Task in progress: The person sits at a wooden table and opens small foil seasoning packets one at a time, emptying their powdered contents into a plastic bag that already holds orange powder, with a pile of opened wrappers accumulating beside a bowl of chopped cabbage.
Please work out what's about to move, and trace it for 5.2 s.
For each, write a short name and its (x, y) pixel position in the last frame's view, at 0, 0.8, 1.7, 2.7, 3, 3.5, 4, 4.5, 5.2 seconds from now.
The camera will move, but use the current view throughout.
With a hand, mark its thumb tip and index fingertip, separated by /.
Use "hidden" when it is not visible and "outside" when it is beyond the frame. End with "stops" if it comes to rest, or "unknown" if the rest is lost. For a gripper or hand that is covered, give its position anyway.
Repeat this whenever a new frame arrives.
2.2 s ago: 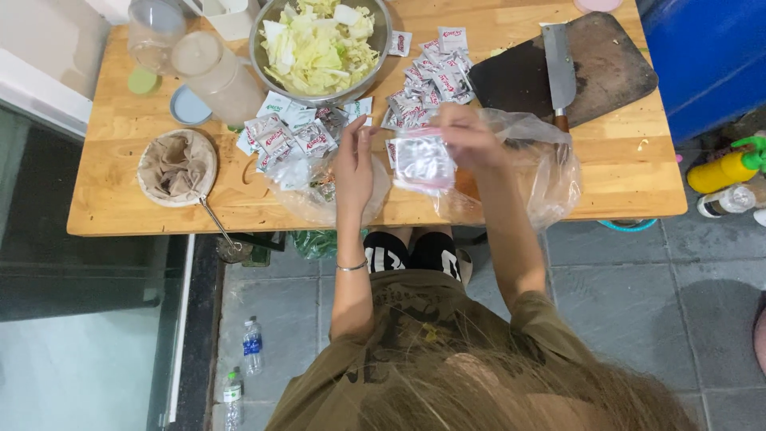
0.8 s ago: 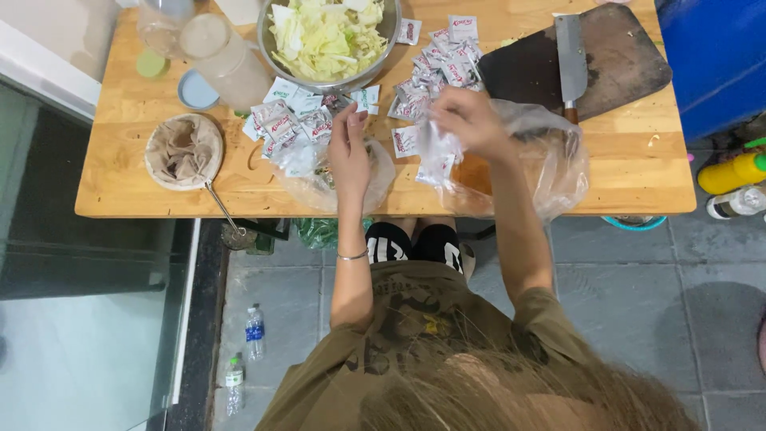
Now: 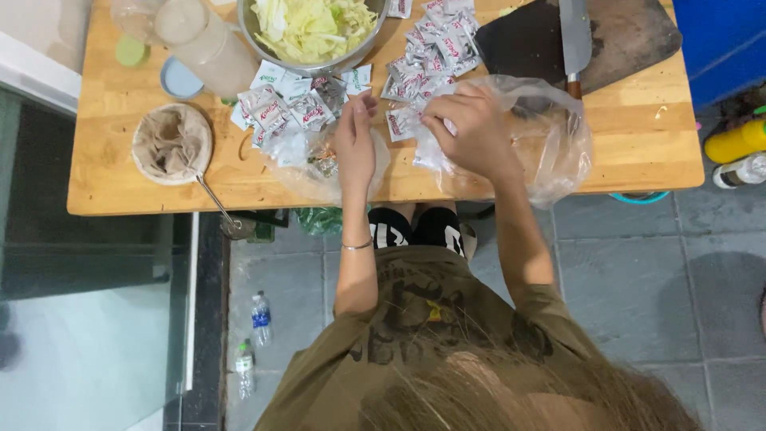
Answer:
silver foil seasoning packet with red logo: (440, 126) (484, 143) (493, 137) (489, 150) (485, 153) (483, 144) (485, 144) (482, 140) (485, 124)
left hand: (362, 108)/(370, 96) (489, 128)/(487, 126) (495, 130)/(497, 126) (494, 129)/(487, 130) (491, 128)/(483, 134) (476, 113)/(466, 124) (473, 113)/(465, 122) (472, 113)/(463, 127) (480, 129)/(478, 115)
right hand: (426, 148)/(419, 132) (498, 132)/(504, 127) (505, 132)/(509, 130) (504, 134)/(509, 131) (500, 139)/(506, 135) (505, 153)/(512, 150) (507, 154)/(510, 150) (494, 149)/(502, 143) (507, 130)/(512, 126)

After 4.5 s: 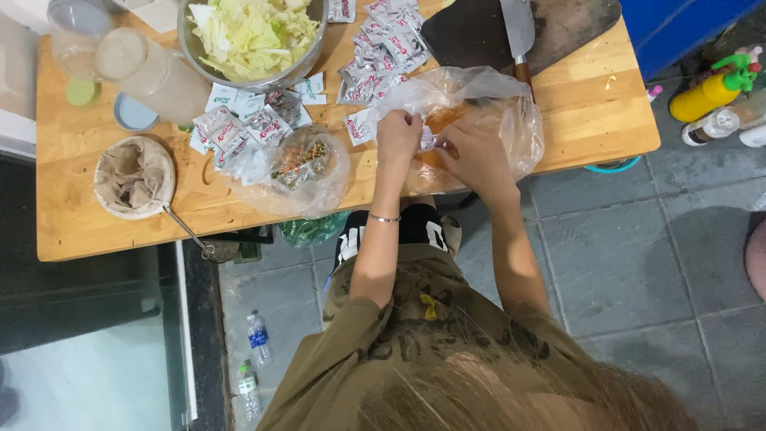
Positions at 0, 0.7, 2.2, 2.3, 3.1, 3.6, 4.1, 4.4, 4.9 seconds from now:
silver foil seasoning packet with red logo: (429, 139) (428, 123) (431, 118) (430, 121) (434, 128) (433, 130) (433, 131) (432, 135) (426, 131)
left hand: (418, 112)/(413, 126) (423, 129)/(420, 114) (417, 126)/(420, 116) (418, 126)/(418, 118) (422, 128)/(420, 127) (419, 132)/(420, 128) stops
right hand: (438, 148)/(444, 141) (448, 127)/(453, 122) stops

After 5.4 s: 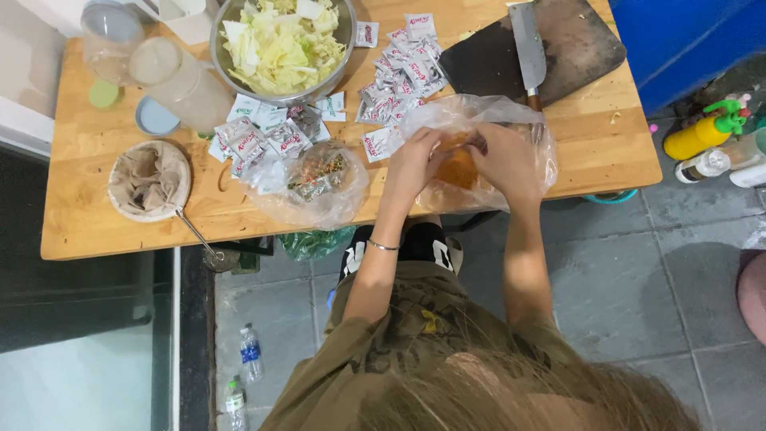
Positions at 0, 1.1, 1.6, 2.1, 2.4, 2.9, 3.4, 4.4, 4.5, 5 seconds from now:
silver foil seasoning packet with red logo: (452, 146) (285, 135) stops
silver foil seasoning packet with red logo: hidden (362, 101) (398, 120) (399, 132) (493, 66) (494, 69) (468, 82) (384, 133) (391, 121) (362, 123)
left hand: (443, 153)/(444, 142) (323, 113)/(312, 99) (382, 117)/(381, 113) (385, 124)/(385, 121) (357, 116)/(370, 105) (348, 113)/(358, 103) (343, 117)/(349, 103) (307, 129)/(318, 112) (303, 131)/(315, 114) (299, 128)/(312, 111)
right hand: (467, 147)/(472, 141) (377, 82)/(374, 79) (410, 106)/(412, 99) (413, 113)/(421, 116) (470, 66)/(464, 63) (462, 73)/(458, 65) (444, 76)/(442, 95) (380, 121)/(382, 121) (388, 123)/(384, 122) (382, 126)/(384, 103)

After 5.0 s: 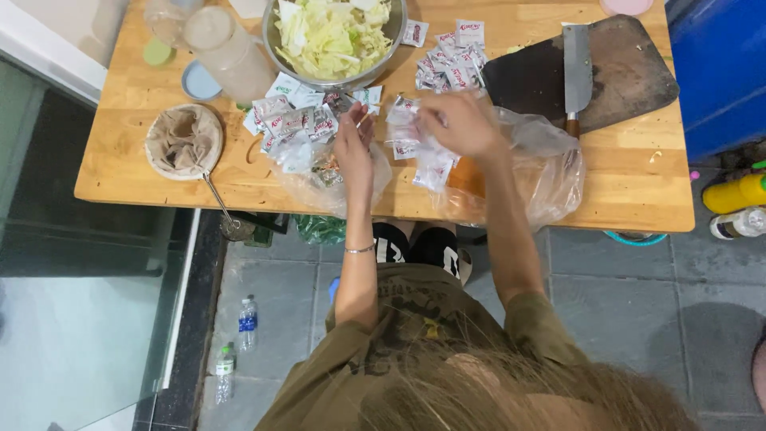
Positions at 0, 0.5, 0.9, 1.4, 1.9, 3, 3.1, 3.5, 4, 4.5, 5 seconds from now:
silver foil seasoning packet with red logo: (407, 123) (413, 136) (404, 144) (465, 161) (497, 158) (499, 166) (498, 167) (506, 147) stops
left hand: (345, 119)/(359, 105) (346, 124)/(363, 112) (392, 127)/(403, 126) (472, 143)/(467, 150) (485, 129)/(473, 129) (488, 133)/(482, 147) (488, 132)/(482, 146) (495, 119)/(490, 150) (499, 150)/(509, 132) (498, 151)/(498, 148) (496, 142)/(498, 136)
right hand: (426, 129)/(432, 107) (407, 131)/(413, 134) (410, 131)/(412, 127) (479, 153)/(491, 150) (519, 170)/(532, 168) (501, 173)/(506, 160) (495, 177)/(504, 163) (520, 150)/(527, 148) (531, 152)/(533, 147) (516, 154)/(519, 150) (508, 152)/(512, 135)

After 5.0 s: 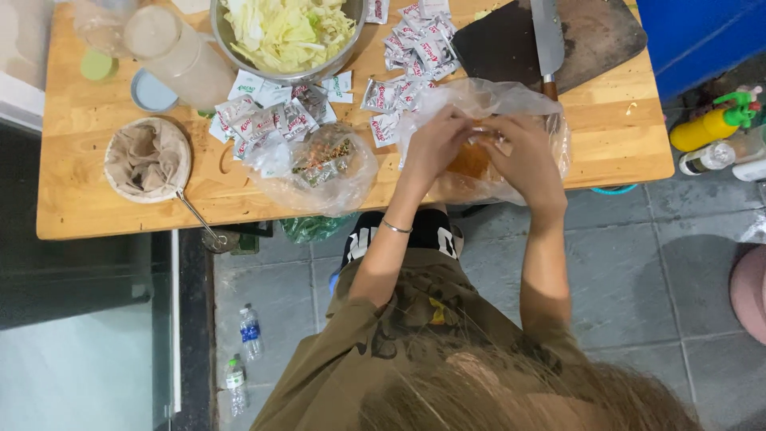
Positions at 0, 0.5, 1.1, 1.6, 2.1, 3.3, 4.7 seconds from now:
silver foil seasoning packet with red logo: (481, 133) (288, 112) hidden hidden hidden hidden hidden
silver foil seasoning packet with red logo: (379, 96) (379, 96) (382, 111) (400, 131) (405, 106) (479, 110) (414, 153)
left hand: (467, 129)/(469, 122) (280, 112)/(272, 108) (379, 126)/(360, 85) (396, 134)/(401, 113) (299, 107)/(327, 93) (321, 108)/(338, 95) (329, 107)/(349, 96)
right hand: (481, 139)/(484, 121) (390, 87)/(383, 75) (367, 98)/(375, 85) (410, 118)/(415, 119) (418, 102)/(417, 104) (390, 109)/(402, 115) (394, 143)/(400, 139)

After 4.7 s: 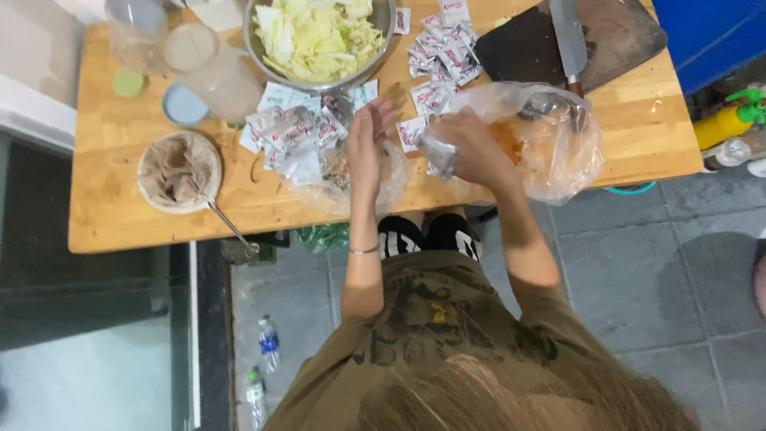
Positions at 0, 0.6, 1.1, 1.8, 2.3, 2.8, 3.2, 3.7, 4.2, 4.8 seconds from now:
silver foil seasoning packet with red logo: (438, 153) (451, 149) (513, 134) (525, 143) (527, 138) (540, 121) (536, 127) (537, 141) (540, 137) (542, 126)
left hand: (361, 108)/(379, 97) (454, 131)/(451, 133) (514, 114)/(500, 119) (512, 110)/(499, 118) (521, 100)/(501, 114) (519, 103)/(519, 87) (525, 130)/(539, 105) (524, 140)/(526, 135) (533, 136)/(530, 129) (538, 129)/(540, 119)
right hand: (427, 142)/(433, 138) (465, 138)/(472, 136) (530, 141)/(533, 139) (521, 147)/(533, 143) (532, 140)/(538, 136) (546, 138)/(549, 127) (546, 142)/(552, 144) (541, 147)/(549, 144) (549, 143)/(557, 142) (550, 139)/(560, 128)

